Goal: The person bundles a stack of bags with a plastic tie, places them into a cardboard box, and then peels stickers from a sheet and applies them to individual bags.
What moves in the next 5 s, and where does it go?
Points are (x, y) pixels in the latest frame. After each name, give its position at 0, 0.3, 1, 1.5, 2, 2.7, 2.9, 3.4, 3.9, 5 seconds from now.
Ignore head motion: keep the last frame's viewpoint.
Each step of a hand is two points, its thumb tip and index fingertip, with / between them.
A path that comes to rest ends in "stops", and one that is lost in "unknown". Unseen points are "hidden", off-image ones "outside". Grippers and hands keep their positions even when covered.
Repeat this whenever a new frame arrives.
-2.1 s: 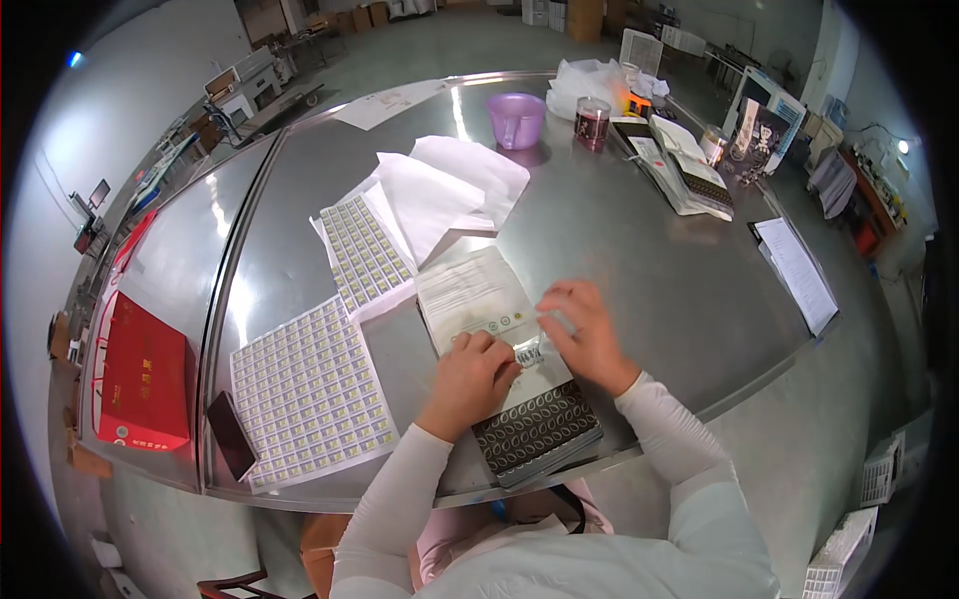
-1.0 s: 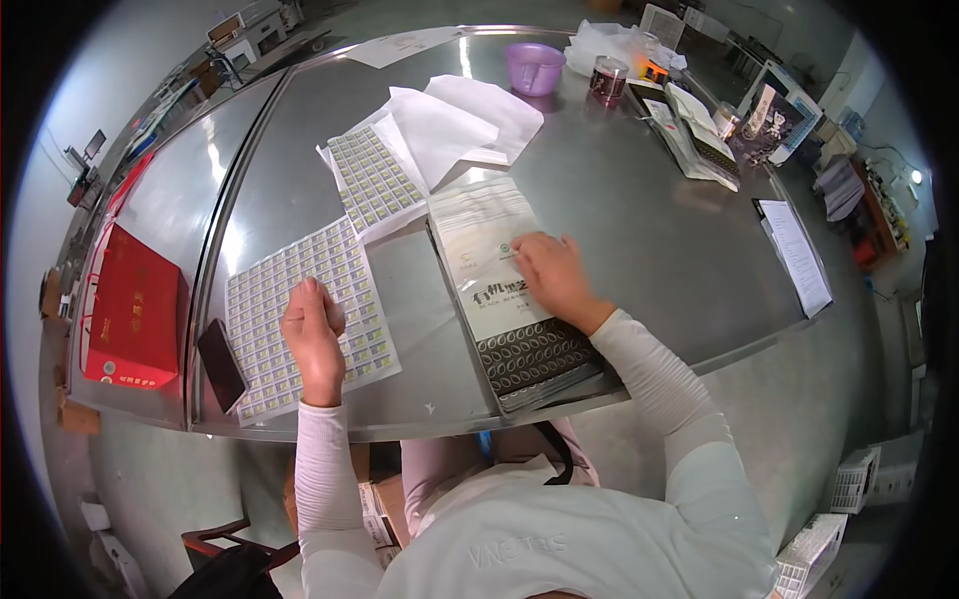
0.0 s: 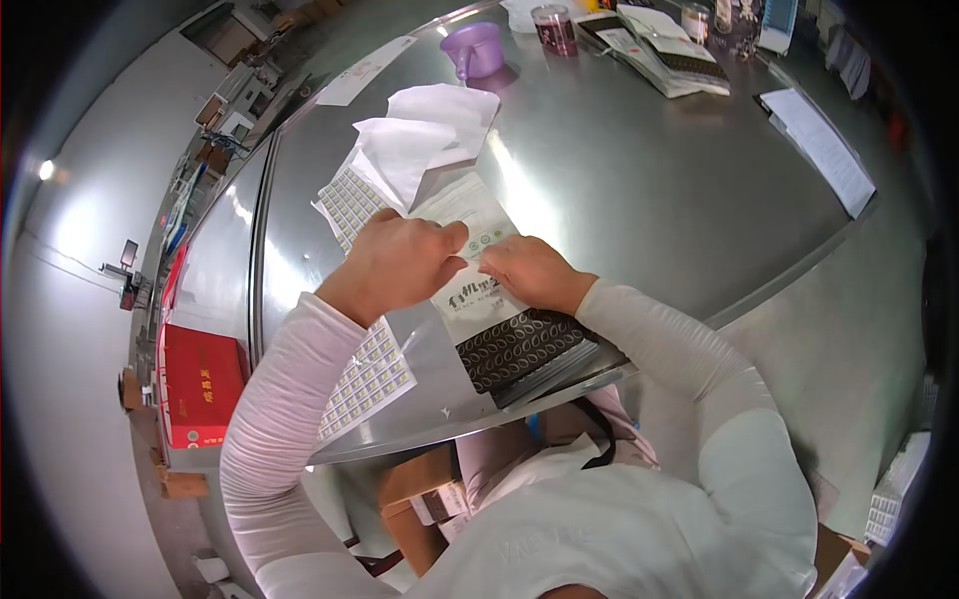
clear plastic tie: (470, 262) (442, 266) (556, 248) (636, 190) (653, 208) (709, 174) stops
half sheet of stickers: (351, 205) (351, 205) (351, 205) (351, 205) (355, 213) (383, 311) (454, 374) (501, 386) (498, 371) (482, 373)
small purple and yellow sticker: hidden hidden hidden hidden hidden hidden hidden (484, 334) (471, 298) (454, 282)
left hand: (457, 259)/(439, 250) (398, 267)/(395, 263) (351, 41)/(315, 22) (336, 273)/(330, 275) (362, 244)/(357, 265) (322, 340)/(312, 332) (362, 383)/(354, 376) (428, 371)/(428, 367) (447, 354)/(447, 349) (450, 358)/(447, 356)
right hand: (483, 273)/(492, 268) (483, 274)/(491, 270) (614, 88)/(590, 110) (757, 54)/(745, 65) (729, 170)/(729, 178) (443, 305)/(362, 242) (450, 364)/(436, 325) (486, 357)/(501, 336) (463, 304)/(469, 296) (447, 281)/(459, 275)

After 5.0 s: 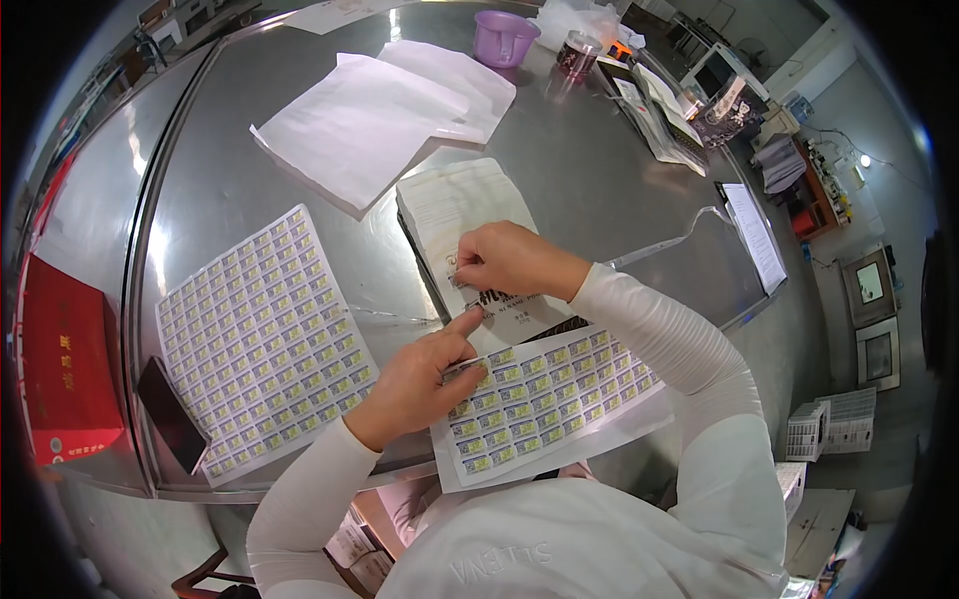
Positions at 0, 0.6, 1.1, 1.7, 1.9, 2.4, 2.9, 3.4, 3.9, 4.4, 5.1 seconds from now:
white and black printed bag: (487, 285) (501, 292) (547, 267) (626, 265) stops
small purple and yellow sticker: (457, 279) (462, 273) (508, 251) (590, 247) (590, 247) (590, 247) (590, 247) (590, 247) hidden hidden hidden
small purple and yellow sticker: hidden hidden hidden hidden hidden (505, 325) (461, 282) (455, 276) stops
left hand: (480, 375)/(468, 371) (470, 368)/(463, 359) (473, 365)/(468, 360) (466, 361)/(460, 360) (450, 344)/(447, 346) (451, 334)/(445, 342) (453, 345)/(454, 346) (455, 344)/(454, 347) (458, 346)/(448, 349) (460, 345)/(452, 350) (465, 350)/(454, 355)
right hand: (462, 277)/(473, 272) (518, 263)/(542, 214) (581, 205)/(576, 202) (511, 350)/(505, 322) (510, 341)/(511, 317) (510, 331)/(520, 315) (466, 275)/(477, 273) (462, 274)/(476, 271) (513, 247)/(537, 209) (507, 254)/(537, 203) (516, 230)/(540, 201)

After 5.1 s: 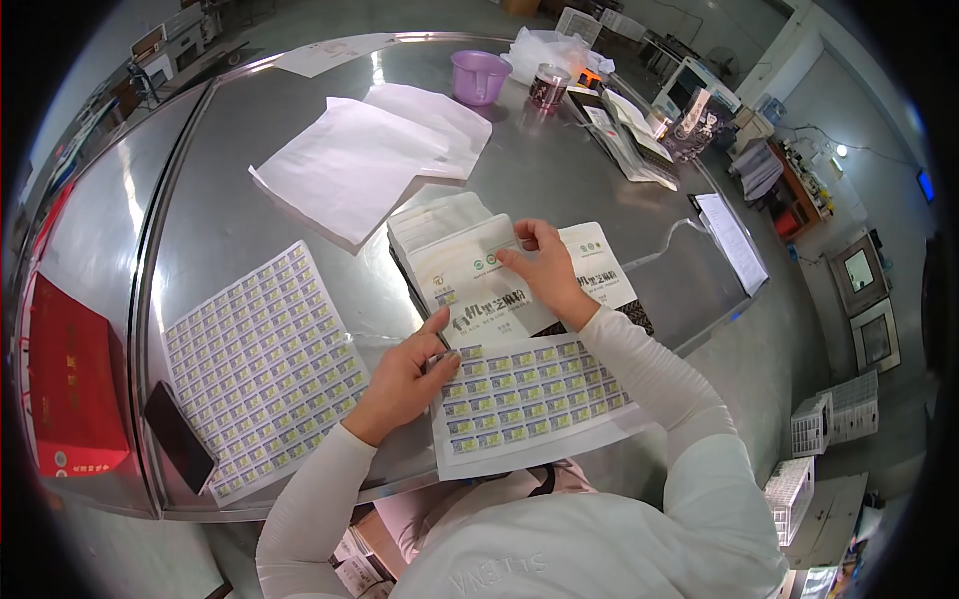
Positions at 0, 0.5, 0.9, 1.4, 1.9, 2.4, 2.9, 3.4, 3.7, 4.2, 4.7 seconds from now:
half sheet of stickers: (532, 400) (536, 398) (535, 398) (545, 387) (539, 383) (532, 391) (533, 390) (530, 390) (532, 392) (532, 390) (543, 380)
white and black printed bag: (487, 304) (488, 299) (487, 302) (587, 265) (585, 265) (585, 265) (585, 265) (585, 265) (585, 265) (585, 265) hidden
white and black printed bag: hidden hidden hidden (478, 301) (478, 301) (478, 301) (478, 301) (478, 301) (478, 303) (483, 299) (588, 264)
small purple and yellow sticker: (445, 297) (445, 297) (445, 297) (553, 246) (555, 254) (558, 262) (558, 262) (558, 262) hidden hidden hidden
small purple and yellow sticker: hidden hidden hidden hidden hidden (461, 342) (444, 296) (442, 296) (445, 295) (445, 294) (558, 260)
right hand: (497, 255)/(517, 228) (495, 245)/(495, 209) (500, 232)/(518, 221) (596, 204)/(605, 201) (528, 279)/(523, 263) (471, 341)/(481, 330) (449, 293)/(460, 293) (444, 295)/(454, 287) (476, 283)/(488, 234) (495, 269)/(513, 234) (598, 227)/(601, 210)

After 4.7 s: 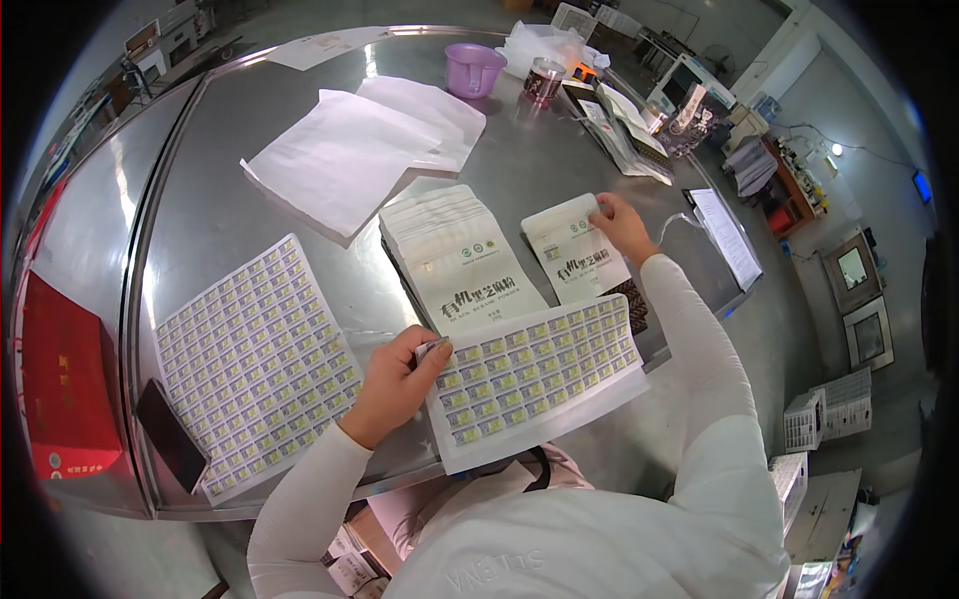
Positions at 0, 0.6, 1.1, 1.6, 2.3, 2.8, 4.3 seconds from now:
small purple and yellow sticker: hidden hidden (439, 338) (443, 339) (436, 284) stops
left hand: (447, 350)/(445, 354) (422, 332)/(435, 347) (418, 330)/(427, 349) (416, 330)/(428, 347) (426, 335)/(436, 336) (430, 340)/(438, 327) (429, 339)/(433, 342)
right hand: (592, 220)/(594, 204) (456, 341)/(449, 317) (450, 347)/(452, 326) (451, 335)/(458, 326) (436, 279)/(447, 277) (430, 283)/(446, 269) (484, 241)/(498, 201)

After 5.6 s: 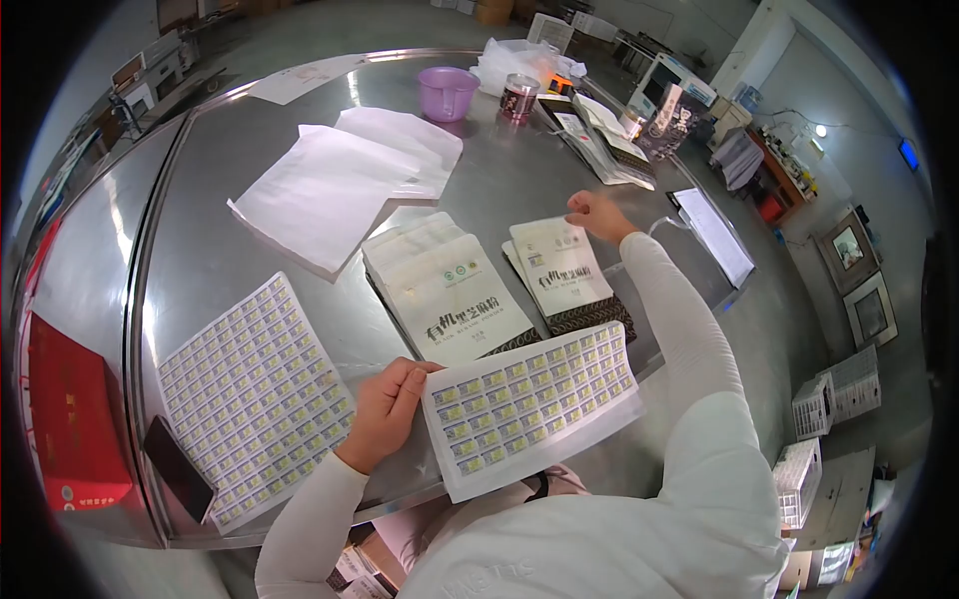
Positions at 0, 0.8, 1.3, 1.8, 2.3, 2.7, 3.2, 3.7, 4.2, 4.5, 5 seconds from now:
stack of white and black printed bags: (442, 292) (443, 322) (444, 312) stops
half sheet of stickers: (527, 401) (527, 419) (530, 417) (524, 398) (523, 400) (528, 398) (534, 400) (484, 444) (497, 457) (483, 458) (468, 467)
left hand: (420, 374)/(437, 374) (427, 386)/(442, 372) (417, 377)/(432, 381) (389, 363)/(396, 378) (405, 410)/(383, 378) (421, 414)/(391, 372) (390, 430)/(381, 418) (319, 467)/(306, 451) (449, 434)/(433, 432) (444, 441)/(428, 439) (437, 433)/(425, 433)
right hand: (566, 218)/(569, 206) (401, 271)/(403, 258) (422, 250)/(421, 227) (614, 335)/(609, 321) (599, 336)/(601, 321) (611, 335)/(611, 316) (623, 329)/(629, 319) (573, 362)/(574, 356) (543, 385)/(543, 369) (527, 385)/(530, 370) (522, 360)/(528, 353)

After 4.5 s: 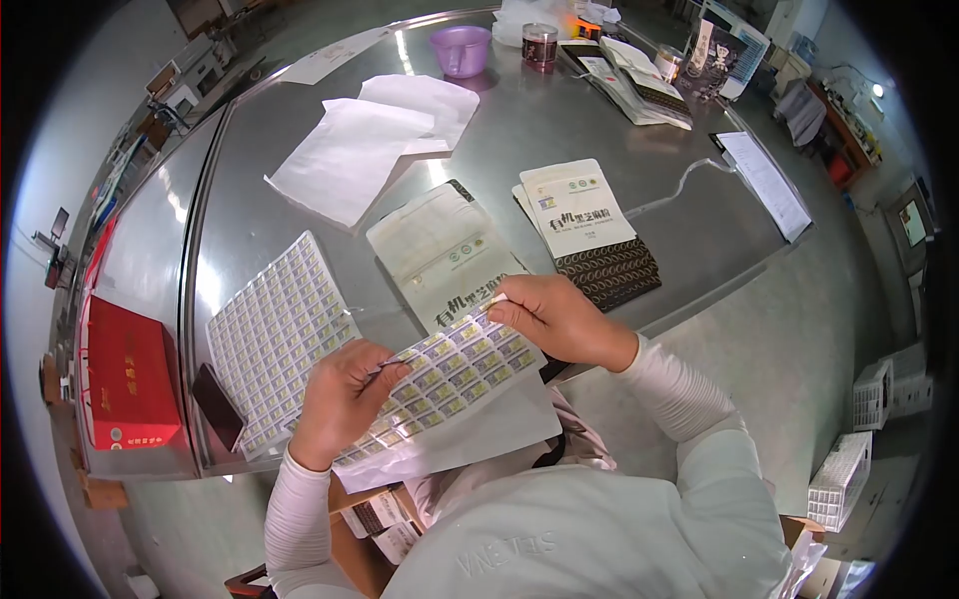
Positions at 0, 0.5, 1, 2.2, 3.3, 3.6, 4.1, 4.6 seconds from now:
half sheet of stickers: (442, 392) (440, 403) (436, 413) stops
white and black printed bag: (462, 289) (462, 289) (462, 289) (468, 292) (550, 225) stops
small purple and yellow sticker: (493, 302) (479, 300) (436, 299) (439, 292) (514, 221) stops
small purple and yellow sticker: hidden hidden hidden hidden (446, 291) (429, 293) stops
left hand: (404, 371)/(392, 368) (410, 366)/(403, 366) (429, 368)/(421, 365) (430, 368)/(417, 366) (408, 350)/(406, 344) (420, 359)/(410, 355) stops
right hand: (493, 321)/(501, 307) (487, 295)/(494, 288) (433, 292)/(443, 287) (476, 269)/(491, 224) (449, 298)/(455, 287) (430, 287)/(438, 282) (427, 291)/(435, 287) (445, 275)/(459, 222)

